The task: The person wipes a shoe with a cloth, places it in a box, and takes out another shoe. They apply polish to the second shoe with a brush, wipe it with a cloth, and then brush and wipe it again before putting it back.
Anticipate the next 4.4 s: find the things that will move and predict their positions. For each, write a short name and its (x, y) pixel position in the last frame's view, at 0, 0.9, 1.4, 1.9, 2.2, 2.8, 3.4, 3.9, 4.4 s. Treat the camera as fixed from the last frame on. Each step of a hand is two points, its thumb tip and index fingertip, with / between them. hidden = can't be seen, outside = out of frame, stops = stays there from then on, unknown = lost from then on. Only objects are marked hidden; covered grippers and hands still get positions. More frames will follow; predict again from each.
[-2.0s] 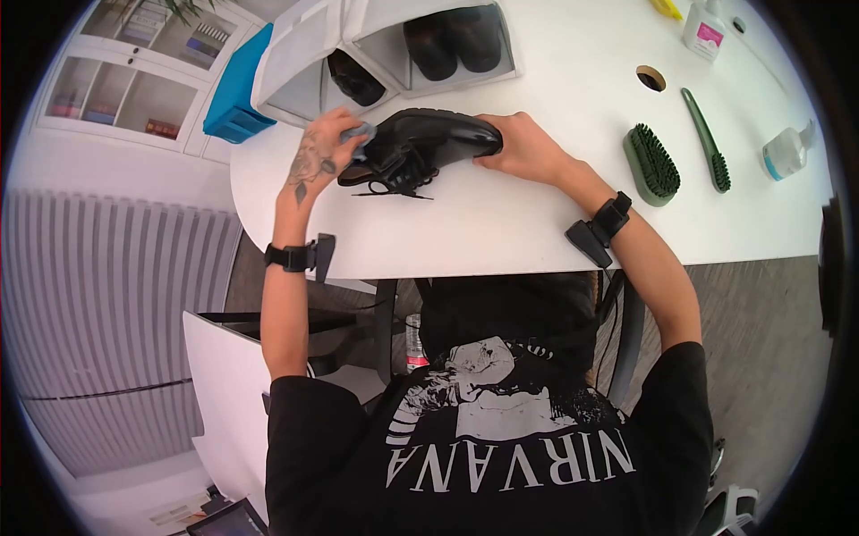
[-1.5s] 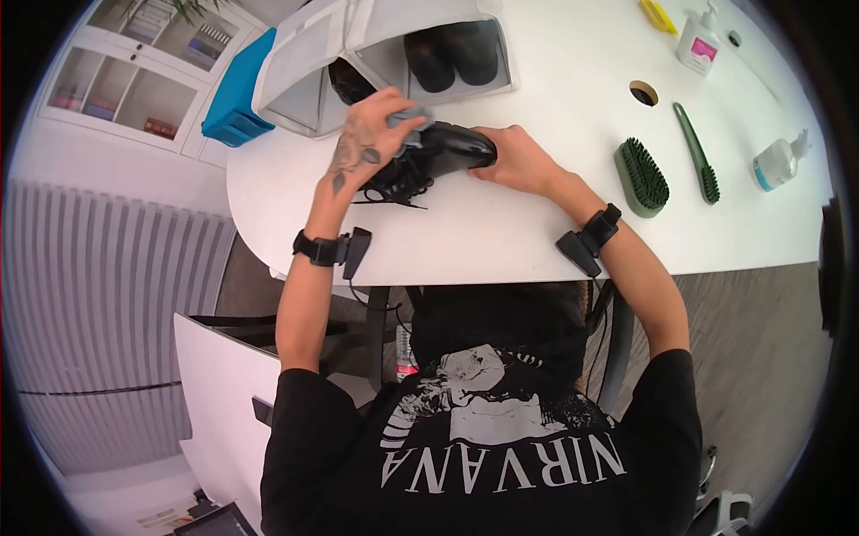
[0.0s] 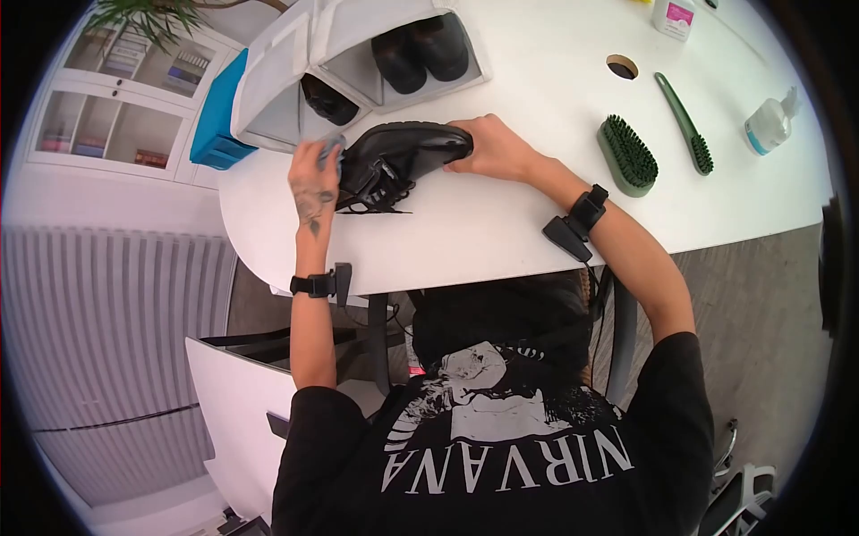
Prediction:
black leather lace-up shoe: (400, 154) (397, 159) (388, 164) (389, 164) (390, 165) (392, 162) (402, 159) (376, 167) (391, 160)
blue-grey cloth: (330, 149) (342, 164) (305, 195) (312, 197) (328, 200) (318, 182) (393, 132) (415, 125) (307, 185)
left hand: (336, 149)/(330, 144) (340, 165)/(331, 158) (312, 190)/(306, 187) (317, 195)/(311, 189) (328, 205)/(323, 195) (324, 180)/(319, 170) (393, 143)/(392, 127) (410, 134)/(405, 121) (312, 182)/(307, 179)

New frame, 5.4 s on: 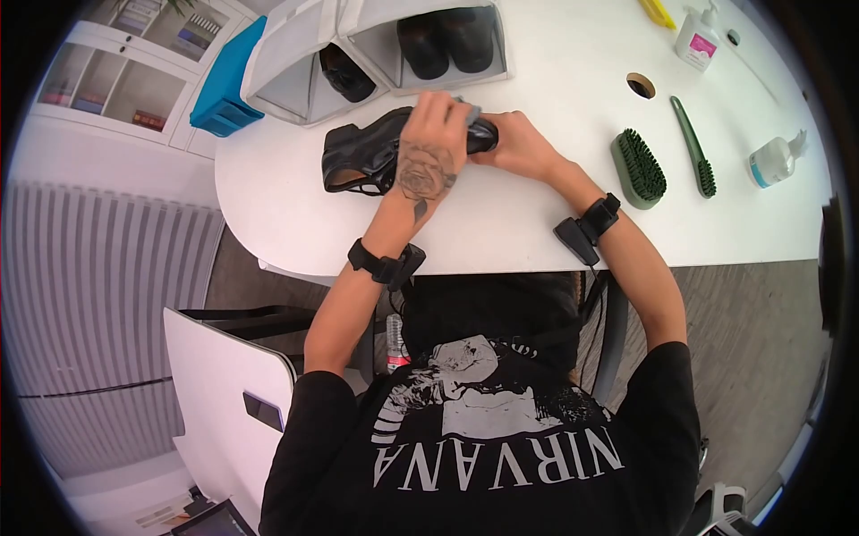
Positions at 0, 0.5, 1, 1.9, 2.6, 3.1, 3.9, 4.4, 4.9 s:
black leather lace-up shoe: (396, 147) (402, 146) (401, 145) (399, 147) (390, 144) (396, 143) (392, 145) (409, 145) (413, 125)
blue-grey cloth: (467, 111) (480, 118) (481, 118) (474, 128) (445, 121) hidden hidden (331, 146) (321, 172)
left hand: (458, 123)/(463, 108) (467, 127)/(472, 112) (468, 126)/(471, 113) (474, 121)/(471, 111) (459, 128)/(466, 117) (475, 130)/(481, 121) (466, 122)/(469, 114) (338, 138)/(335, 132) (329, 155)/(318, 141)
right hand: (471, 158)/(468, 132) (474, 159)/(479, 139) (474, 159)/(480, 139) (469, 162)/(473, 141) (467, 162)/(469, 141) (469, 161)/(469, 141) (467, 161)/(469, 139) (464, 161)/(465, 139) (459, 126)/(470, 133)

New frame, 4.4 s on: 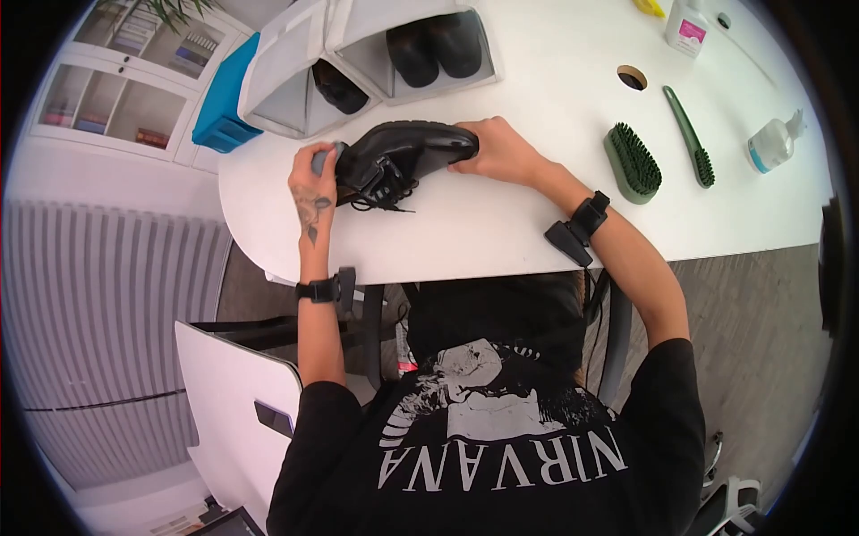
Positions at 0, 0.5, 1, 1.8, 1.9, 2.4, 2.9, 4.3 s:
black leather lace-up shoe: (400, 155) (403, 135) (409, 142) (447, 143) (449, 143) (451, 143) (449, 140) (436, 143)
blue-grey cloth: (326, 159) (319, 185) (353, 166) (375, 162) (377, 153) (380, 151) (385, 152) (390, 152)
oval green shoe brush: (632, 162) (632, 162) (632, 162) (584, 132) (578, 134) (559, 135) (570, 112) (454, 118)
left hand: (333, 152)/(329, 146) (325, 169)/(314, 156) (365, 163)/(352, 141) (421, 150)/(378, 146) (430, 127)/(380, 133) (436, 118)/(389, 129) (435, 120)/(389, 127) (435, 131)/(391, 136)
right hand: (455, 168)/(455, 145) (447, 134)/(460, 139) (529, 133)/(547, 118) (584, 123)/(609, 102) (577, 119)/(601, 101) (551, 129)/(580, 116) (567, 106)/(583, 85) (463, 128)/(466, 92)

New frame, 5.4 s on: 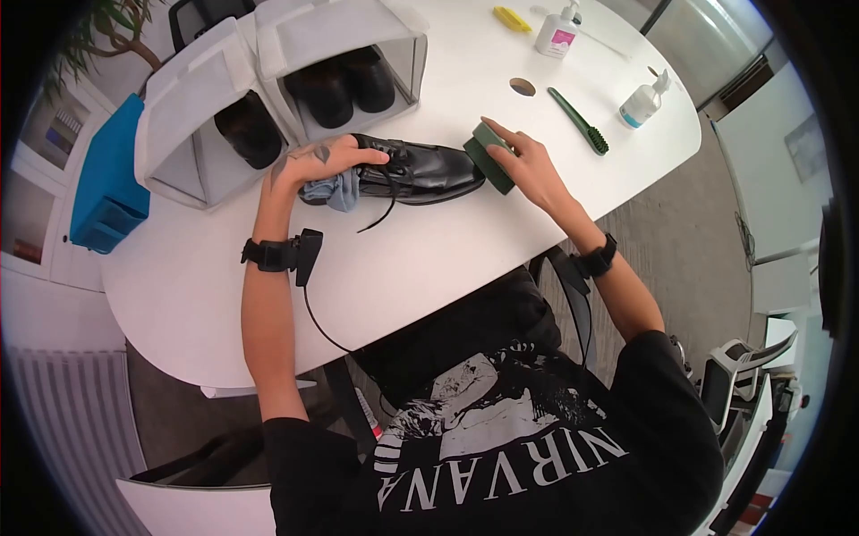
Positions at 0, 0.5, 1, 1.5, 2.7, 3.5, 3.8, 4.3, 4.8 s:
black leather lace-up shoe: (401, 173) (405, 184) (426, 172) (419, 176) (421, 174) (423, 180) (419, 181) (424, 192) (415, 173)
blue-grey cloth: (333, 190) (329, 200) (378, 223) stops
oval green shoe brush: (491, 158) (484, 161) (505, 143) (403, 127) (499, 162) (350, 123) (324, 133) (318, 154) (474, 171)
left hand: (389, 159)/(344, 170) (397, 168)/(344, 173) (428, 223)/(417, 178) (422, 204)/(424, 176) (418, 209)/(411, 197) (419, 206)/(418, 179) (417, 206)/(415, 182) (421, 208)/(412, 174) (422, 210)/(422, 181)
right hand: (488, 144)/(481, 119) (482, 148)/(460, 129) (515, 146)/(490, 105) (414, 146)/(379, 121) (502, 178)/(473, 139) (358, 143)/(332, 124) (332, 154)/(308, 135) (332, 174)/(303, 160) (479, 195)/(441, 161)

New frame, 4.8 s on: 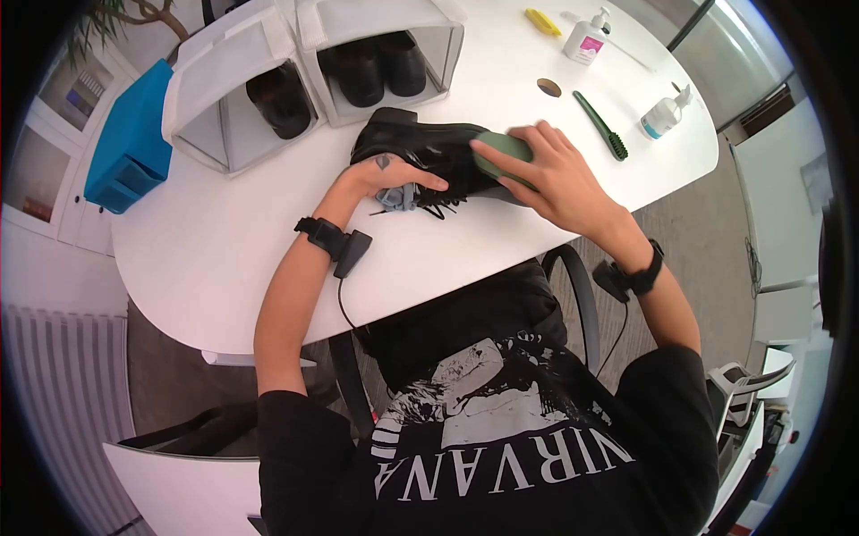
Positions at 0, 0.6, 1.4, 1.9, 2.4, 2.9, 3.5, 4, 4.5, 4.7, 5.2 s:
black leather lace-up shoe: (440, 157) (437, 168) (433, 133) (435, 132) (442, 128) (444, 131) (442, 127) (444, 124) (439, 134) (432, 143) (435, 150)
blue-grey cloth: (399, 197) (399, 199) (428, 189) (426, 189) (424, 167) (430, 169) (429, 172) (424, 171) (409, 193) (396, 196) (396, 197)
oval green shoe brush: (501, 157) (436, 129) (473, 95) (476, 96) (463, 79) (457, 79) (487, 104) (505, 94) (517, 101) (471, 97) (317, 143)
left hand: (445, 193)/(447, 166) (444, 188)/(447, 158) (458, 154)/(457, 158) (457, 152)/(455, 157) (439, 125)/(444, 129) (437, 118)/(449, 121) (435, 123)/(449, 127) (431, 123)/(442, 129) (427, 158)/(429, 164) (417, 170)/(417, 174) (421, 168)/(421, 165)
right hand: (503, 181)/(471, 144) (443, 156)/(413, 123) (465, 122)/(453, 82) (468, 123)/(469, 74) (458, 95)/(454, 62) (450, 88)/(446, 57) (477, 116)/(474, 79) (498, 101)/(500, 67) (515, 100)/(501, 68) (470, 111)/(444, 79) (331, 163)/(301, 150)

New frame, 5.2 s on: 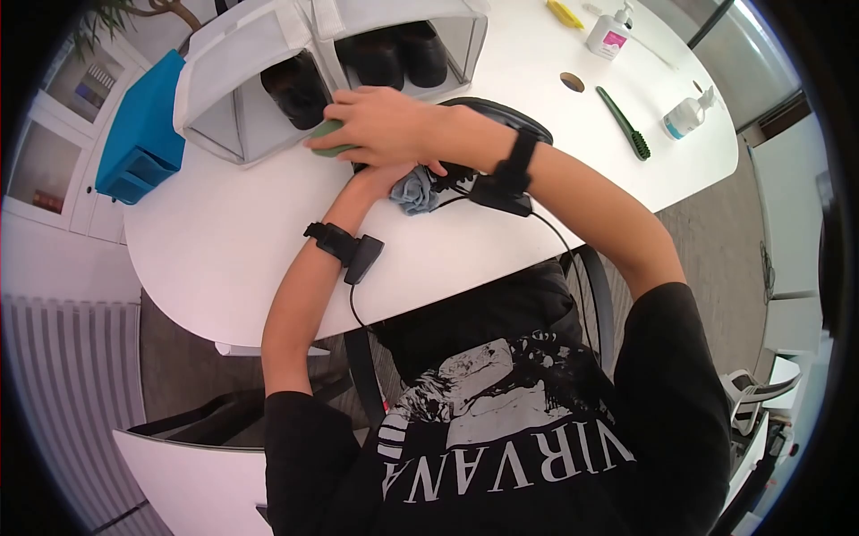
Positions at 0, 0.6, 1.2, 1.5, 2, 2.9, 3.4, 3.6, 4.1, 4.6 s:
black leather lace-up shoe: (454, 145) (434, 135) (451, 153) (453, 137) (455, 146) (463, 132) (462, 134) (462, 136) (458, 150) (458, 156)
blue-grey cloth: (413, 192) (413, 191) (415, 193) (415, 194) (414, 194) (414, 194) (407, 207) (388, 207) (376, 108) (484, 127)
oval green shoe brush: (331, 137) (486, 111) (421, 110) (552, 141) (346, 121) (539, 112) (531, 107) (528, 105) (519, 100) (519, 100)
left hand: (439, 163)/(439, 159) (435, 166)/(441, 173) (444, 168)/(445, 167) (444, 172)/(446, 177) (443, 171)/(444, 160) (440, 170)/(429, 178) (406, 233)/(417, 194) (378, 227)/(400, 208) (373, 117)/(378, 96) (472, 141)/(491, 122)
right hand: (346, 156)/(316, 143) (493, 134)/(459, 100) (433, 135)/(399, 110) (545, 152)/(528, 111) (359, 142)/(326, 125) (549, 95)/(547, 109) (514, 92)/(516, 97) (467, 96)/(479, 104) (461, 113)/(450, 125) (459, 115)/(434, 109)

